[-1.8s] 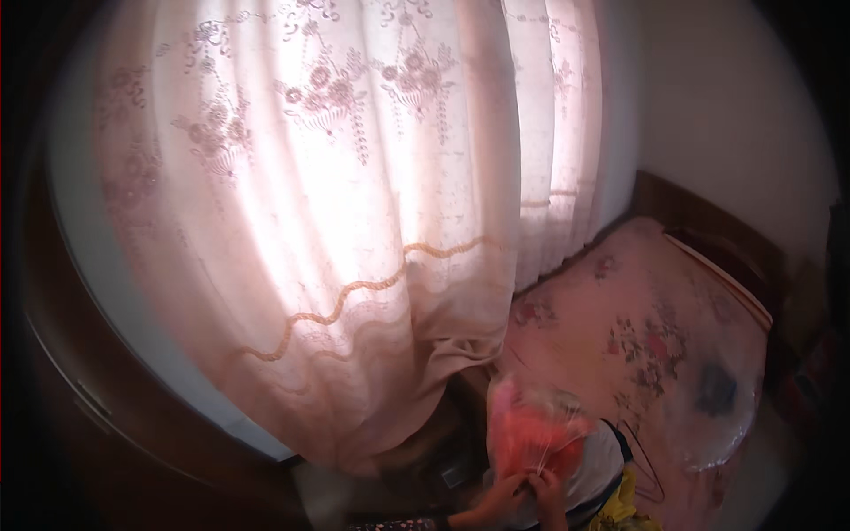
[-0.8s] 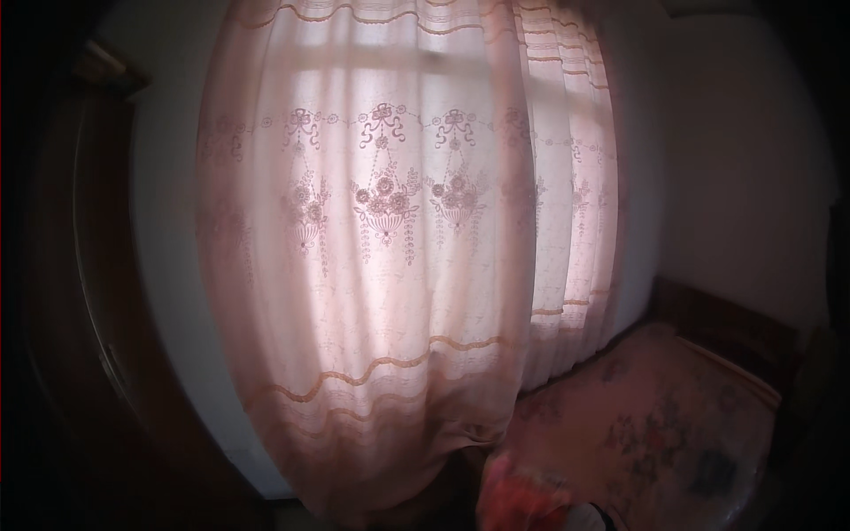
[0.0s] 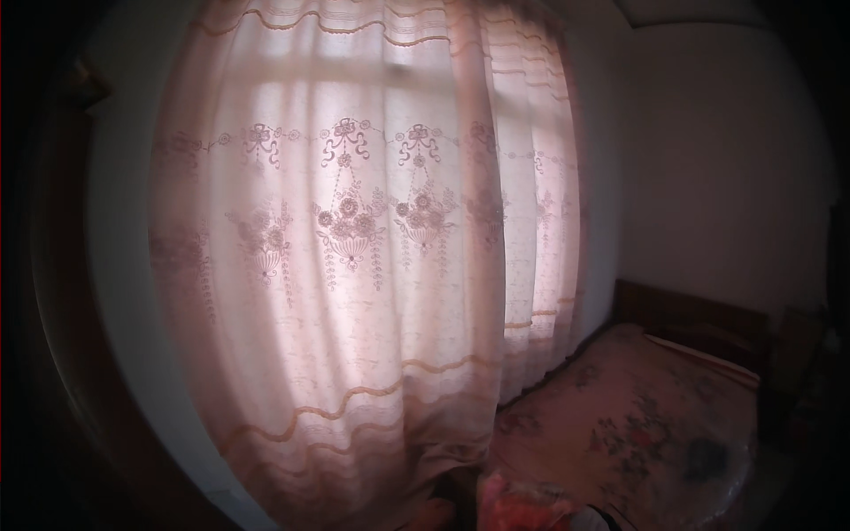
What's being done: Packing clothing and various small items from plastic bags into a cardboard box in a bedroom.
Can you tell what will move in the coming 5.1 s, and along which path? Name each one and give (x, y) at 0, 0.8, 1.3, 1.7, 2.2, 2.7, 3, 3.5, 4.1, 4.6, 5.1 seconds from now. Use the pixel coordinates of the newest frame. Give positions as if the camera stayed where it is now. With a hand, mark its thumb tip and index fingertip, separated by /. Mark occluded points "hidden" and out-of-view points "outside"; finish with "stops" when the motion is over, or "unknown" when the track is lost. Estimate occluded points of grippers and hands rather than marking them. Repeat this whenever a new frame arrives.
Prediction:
pink embroidered curtain: (332, 272) (332, 272) (332, 272) (332, 272) (426, 321) (395, 319) (363, 314) (321, 313) (291, 328) (287, 317) (301, 270)
clear plastic bag of red and pink clothes: (527, 508) (521, 523) (524, 524) (522, 525) (521, 516) (524, 517) (523, 518) (518, 513) (517, 518) (514, 513) (508, 481)
left hand: (452, 511)/(457, 506) (471, 421)/(473, 417) (477, 389)/(486, 375) (486, 369)/(499, 354) (488, 360)/(489, 358) (458, 367)/(458, 366) (432, 371)/(430, 369) (386, 371)/(384, 370) (346, 368)/(344, 365) (354, 372)/(352, 370) (326, 369)/(324, 369)
right hand: outside outside outside outside outside outside outside outside outside outside (511, 530)/(506, 530)

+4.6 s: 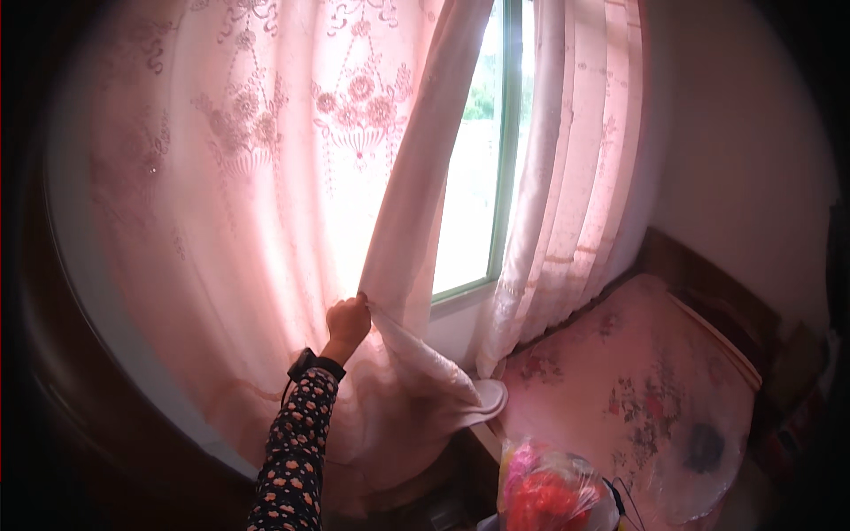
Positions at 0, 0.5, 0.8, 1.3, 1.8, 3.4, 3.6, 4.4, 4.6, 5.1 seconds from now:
pink embroidered curtain: (279, 239) (302, 179) (283, 163) (233, 170) (148, 219) (216, 307) (223, 286) (188, 276) (169, 290) (193, 315)
clear plastic bag of red and pink clothes: (547, 491) (549, 457) (541, 448) (538, 455) (535, 461) (562, 490) (567, 492) (563, 491) (560, 489) (563, 497)
left hand: (368, 309)/(365, 306) (331, 306)/(329, 305) (242, 309)/(239, 310) (139, 365)/(137, 366) (114, 423)/(106, 414) (304, 453)/(301, 441) (351, 442)/(352, 428) (300, 395)/(284, 375) (278, 401)/(261, 384) (318, 418)/(318, 408)
right hand: outside (546, 515)/(540, 514) (549, 512)/(543, 511) (541, 519)/(535, 518) (534, 529)/(527, 527) outside outside outside outside outside

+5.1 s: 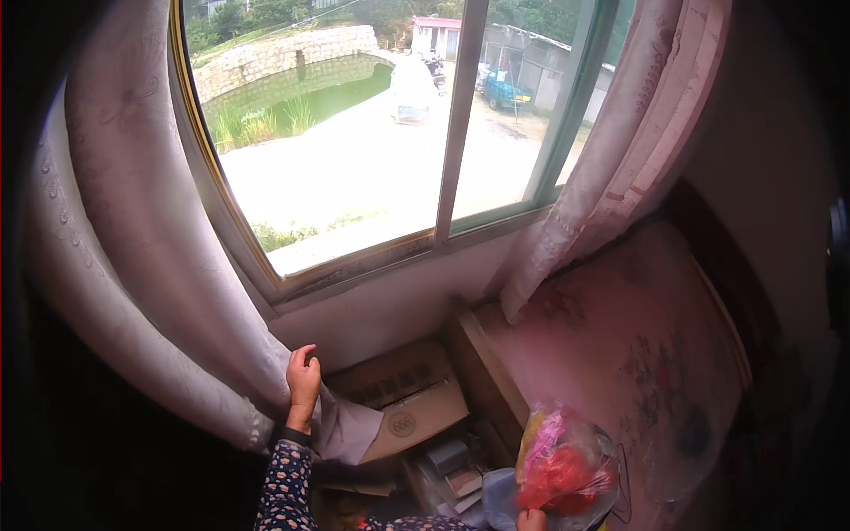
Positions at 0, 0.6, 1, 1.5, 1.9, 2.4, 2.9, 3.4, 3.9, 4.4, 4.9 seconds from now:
pink embroidered curtain: (153, 265) (261, 367) stops
left hand: (314, 361)/(314, 348) (442, 462)/(446, 457) (508, 524)/(513, 514) outside outside outside (523, 527)/outside (520, 523)/(515, 527) (530, 525)/(526, 530) (537, 528)/outside (540, 529)/outside
right hand: (524, 514)/(525, 517) (523, 525)/(523, 523) outside/(532, 526) outside outside outside outside outside outside unknown

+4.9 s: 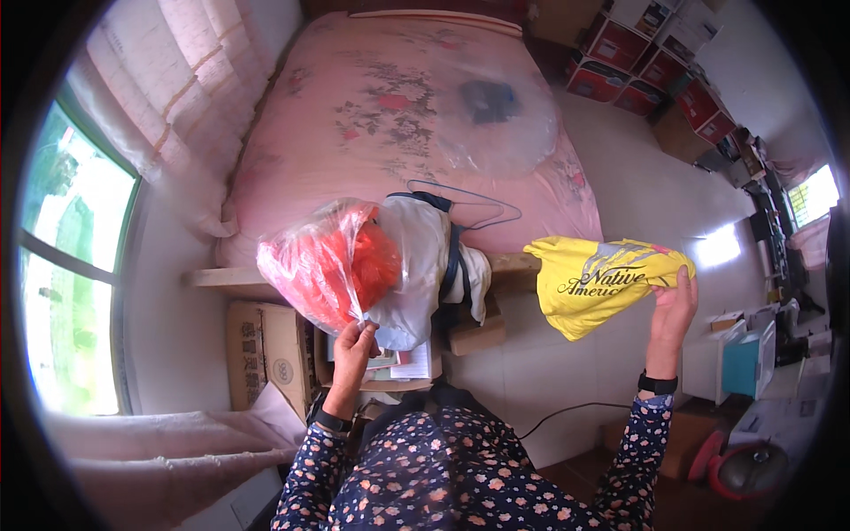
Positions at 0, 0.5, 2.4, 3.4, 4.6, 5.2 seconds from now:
clear plastic bag of red and pink clothes: (329, 263) (328, 265) (314, 247) (326, 265) (361, 249) (376, 261)
yellow printed T-shirt: (600, 281) (552, 292) (358, 291) (390, 323) (410, 295) (407, 298)
left hand: (374, 327)/(378, 331) (373, 328)/(379, 324) (358, 334)/(349, 318) (391, 345)/(370, 323) (447, 375)/(436, 341) (436, 371)/(425, 355)
right hand: (688, 269)/(680, 259) (675, 253)/(659, 227) (398, 289)/(397, 263) (406, 319)/(406, 310) (472, 239)/(463, 226) (458, 239)/(446, 238)

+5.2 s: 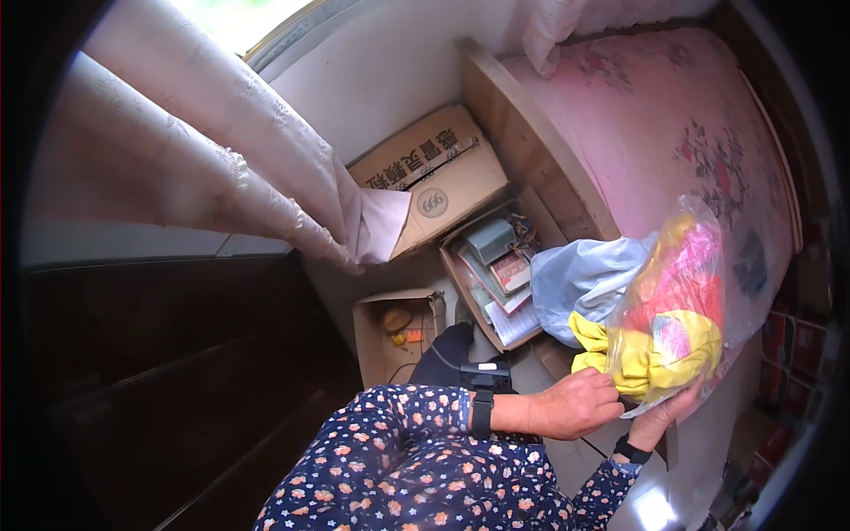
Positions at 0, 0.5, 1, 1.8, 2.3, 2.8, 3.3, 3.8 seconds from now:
clear plastic bag of red and pink clothes: (668, 299) (662, 298) (656, 290) (662, 289) (655, 285) (626, 304) (537, 372) (527, 358)
yellow printed T-shirt: (651, 352) (650, 352) (647, 305) (646, 289) (635, 291) (579, 294) (580, 413) (546, 409)
left hand: (604, 423)/(619, 410) (613, 423)/(623, 414) (610, 431)/(619, 423) (619, 390)/(624, 381) (602, 386)/(608, 375) (564, 371)/(570, 359) (510, 403)/(517, 396) (481, 378)/(498, 383)
right hand: (709, 369)/(697, 346) (700, 356)/(686, 329) (660, 313)/(674, 295) (665, 358)/(665, 345) (660, 352)/(659, 343) (564, 408)/(569, 399) (514, 429)/(511, 419) (500, 412)/(496, 407)

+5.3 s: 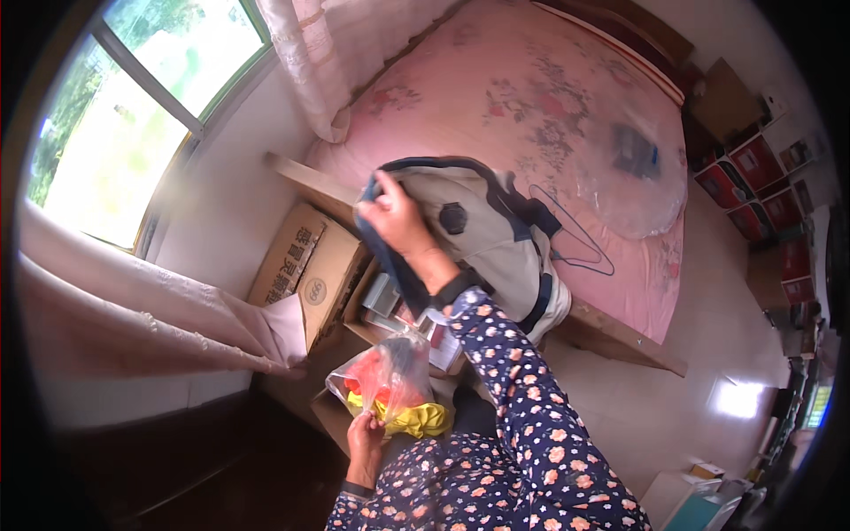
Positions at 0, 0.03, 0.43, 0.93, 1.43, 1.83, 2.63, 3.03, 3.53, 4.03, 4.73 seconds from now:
blue and white jacket: (471, 242) (462, 240) (449, 252) (451, 254) (447, 263) (500, 259) (515, 269) (499, 276) (498, 277) (506, 276) (418, 346)
left hand: (370, 416)/(373, 416) (369, 416)/(373, 416) (370, 414)/(372, 415) (369, 415)/(374, 415) (373, 412)/(378, 413) (373, 409)/(378, 410) (377, 407)/(382, 408) (376, 411)/(382, 412) (379, 411)/(385, 413) (381, 402)/(387, 404) (392, 393)/(406, 387)
right hand: (386, 210)/(394, 188) (366, 216)/(373, 188) (439, 286)/(438, 273) (517, 276)/(530, 267) (546, 236)/(542, 236) (633, 157)/(633, 159) (625, 190)/(625, 186) (548, 269)/(560, 245) (533, 279)/(542, 265) (546, 285)/(554, 268) (452, 386)/(449, 365)

